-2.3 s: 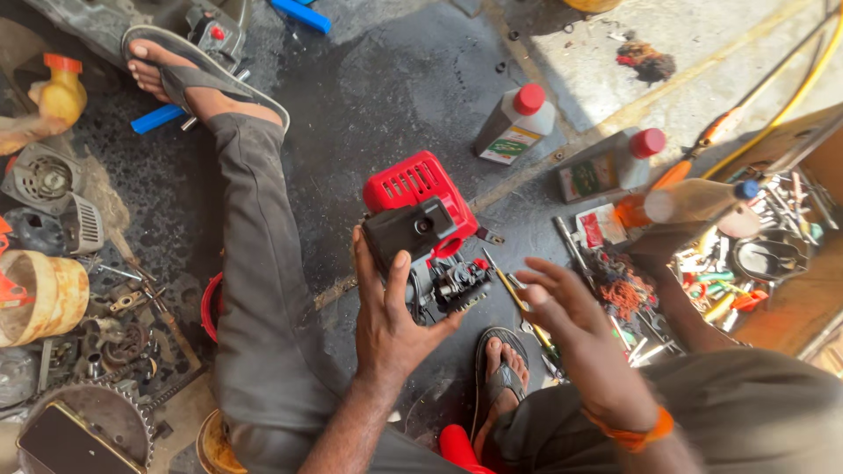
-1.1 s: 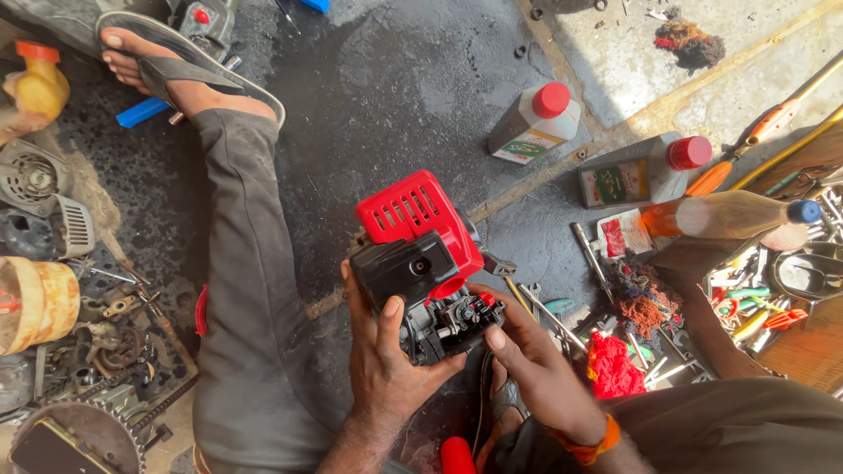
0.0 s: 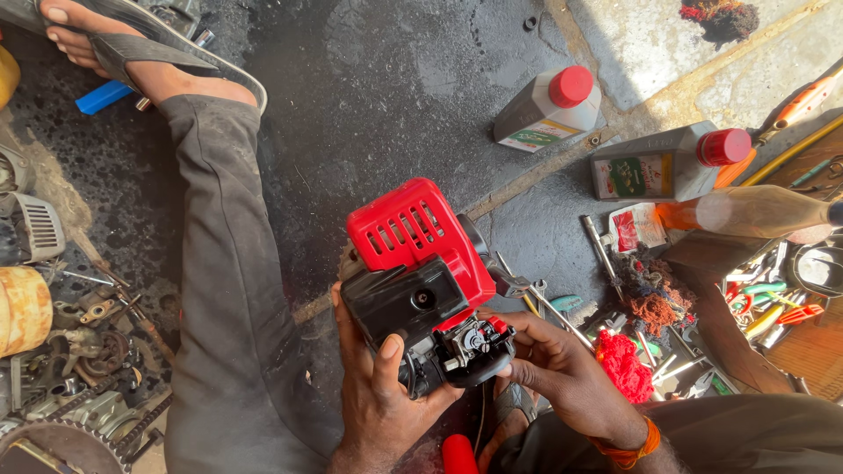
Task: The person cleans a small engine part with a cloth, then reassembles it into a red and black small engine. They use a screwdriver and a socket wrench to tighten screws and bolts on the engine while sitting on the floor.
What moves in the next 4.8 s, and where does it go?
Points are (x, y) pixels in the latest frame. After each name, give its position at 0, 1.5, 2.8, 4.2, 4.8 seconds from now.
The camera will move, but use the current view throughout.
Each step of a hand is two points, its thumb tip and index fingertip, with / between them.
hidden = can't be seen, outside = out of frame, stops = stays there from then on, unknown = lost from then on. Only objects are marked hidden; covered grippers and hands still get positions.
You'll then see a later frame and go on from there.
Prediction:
red and black small engine: (424, 287) (422, 308) (422, 399) (419, 313) (419, 296)
left hand: (472, 379)/(393, 332) (475, 401)/(390, 370) outside (474, 390)/(389, 366) (476, 386)/(384, 351)
right hand: (502, 362)/(483, 321) (502, 388)/(485, 342) (497, 449)/(481, 392) (486, 398)/(475, 337) (492, 373)/(480, 326)

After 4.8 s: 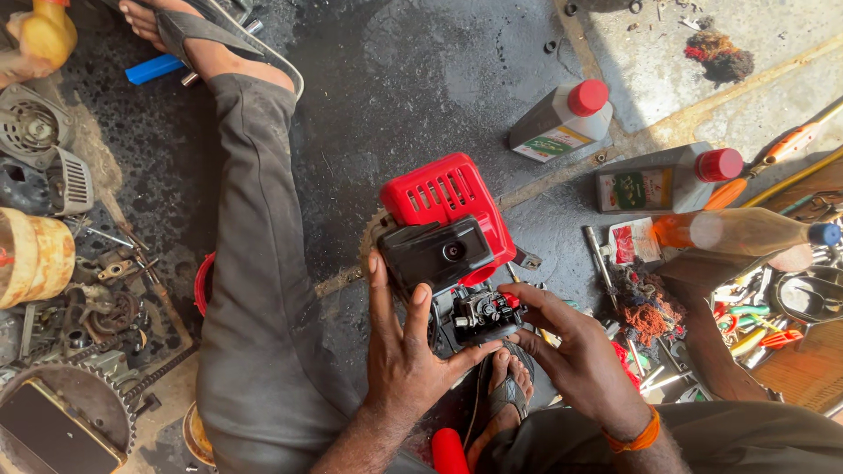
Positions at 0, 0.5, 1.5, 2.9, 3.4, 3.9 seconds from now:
red and black small engine: (448, 250) (445, 247) (442, 242) (440, 236) stops
left hand: (497, 347)/(421, 287) (489, 360)/(417, 294) (472, 346)/(412, 287) (473, 340)/(422, 286) (476, 337)/(422, 282) (470, 333)/(419, 277)
right hand: (513, 338)/(504, 289) (511, 340)/(503, 290) (505, 332)/(497, 283) (498, 325)/(499, 271) (500, 316)/(491, 269) (499, 315)/(493, 267)

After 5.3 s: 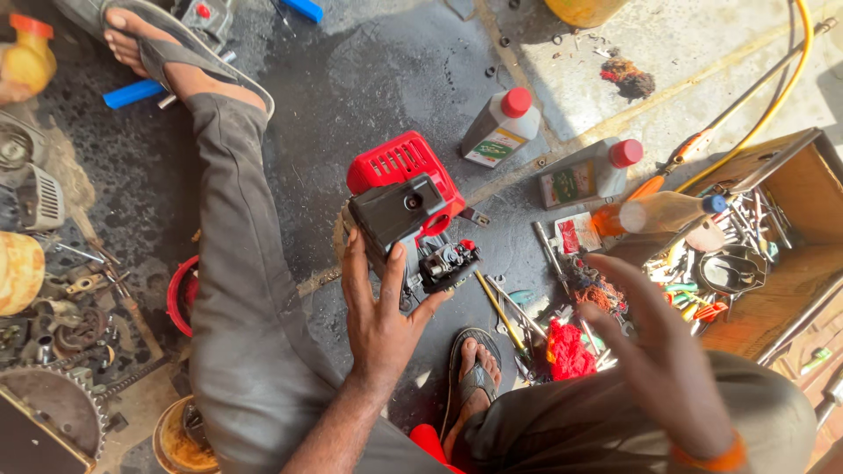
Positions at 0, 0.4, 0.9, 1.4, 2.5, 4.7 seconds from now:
red and black small engine: (411, 213) (444, 286) (437, 297) (442, 306) (434, 332) hidden
long yellow-shafted screwdriver with green handle: (508, 324) (508, 324) (508, 324) (508, 324) (508, 324) (528, 356)
left hand: (449, 294)/(401, 246) (479, 347)/(429, 324) (475, 363)/(417, 343) (481, 368)/(431, 350) (479, 388)/(421, 374) unknown
right hand: (584, 316)/(592, 264) outside/(824, 463) outside (642, 438)/(637, 427) outside/(637, 471) (533, 405)/(528, 398)

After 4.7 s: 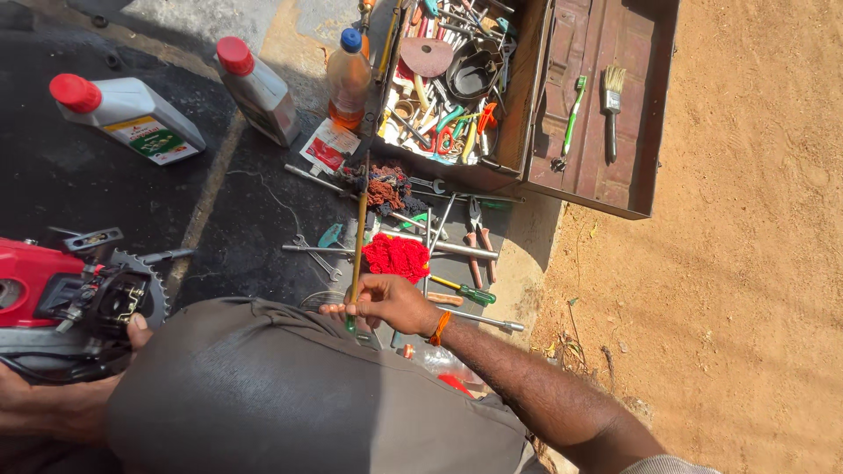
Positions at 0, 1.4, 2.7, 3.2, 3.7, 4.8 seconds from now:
long yellow-shafted screwdriver with green handle: (357, 263) outside outside outside outside outside
right hand: (350, 306)/(350, 302) (80, 396)/(110, 388) (97, 248)/(74, 203) (160, 275)/(124, 264) (118, 275)/(82, 273) (93, 309)/(93, 288)

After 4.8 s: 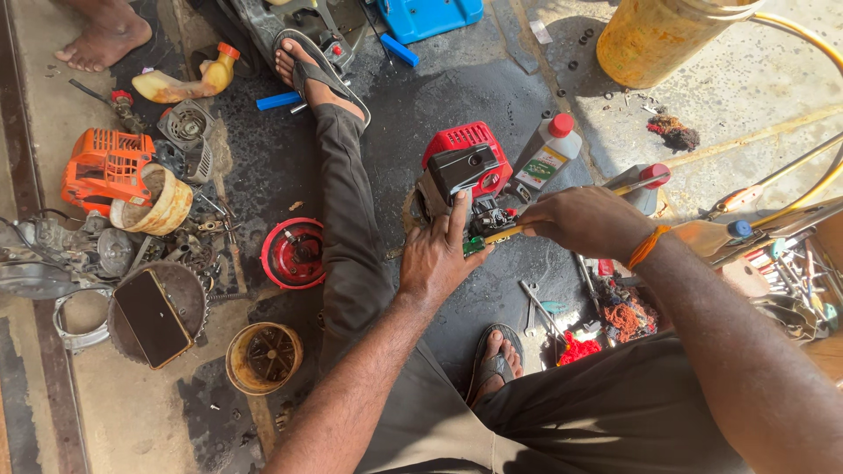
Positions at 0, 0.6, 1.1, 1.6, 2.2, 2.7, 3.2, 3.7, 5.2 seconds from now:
red and black small engine: (468, 176) (455, 178) (456, 183) (446, 143) (441, 136) (430, 135) (411, 140) (430, 170) (444, 175)
long yellow-shafted screwdriver with green handle: (553, 216) (592, 231) (599, 288) (502, 199) (488, 181) (484, 181) (552, 213) (533, 337) (540, 345)
left hand: (488, 250)/(459, 193) (484, 246)/(451, 191) (483, 247)/(446, 196) (471, 202)/(431, 151) (464, 196)/(431, 137) (458, 197)/(424, 125) (449, 204)/(407, 138) (462, 233)/(425, 168) (476, 241)/(441, 173)
right hand: (528, 234)/(524, 224) (618, 243)/(609, 231) (610, 275)/(594, 278) (503, 187)/(488, 206) (490, 180)/(482, 192) (479, 184)/(475, 195) (538, 231)/(548, 217) (553, 403)/(552, 387) (561, 404)/(564, 393)

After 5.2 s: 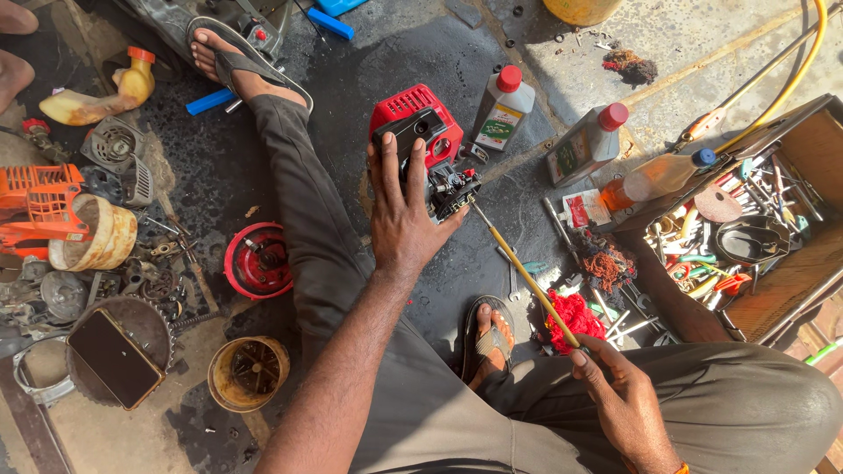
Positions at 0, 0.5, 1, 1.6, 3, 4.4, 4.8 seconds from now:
red and black small engine: (419, 145) (420, 145) (421, 139) (416, 140) (416, 137) (418, 132) (416, 127)
long yellow-shafted screwdriver with green handle: (545, 300) (545, 302) (549, 300) (550, 293) (542, 296) (540, 283) (535, 282)
left hand: (464, 209)/(416, 144) (465, 207)/(417, 143) (465, 203)/(418, 139) (464, 203)/(415, 138) (465, 203)/(416, 137) (466, 195)/(438, 169) (463, 195)/(442, 165)
right hand: (575, 354)/(576, 342) (587, 352)/(567, 346) (593, 339)/(570, 346) (597, 342)/(581, 347) (570, 349)/(566, 336) (562, 340)/(573, 320) (558, 339)/(568, 321)

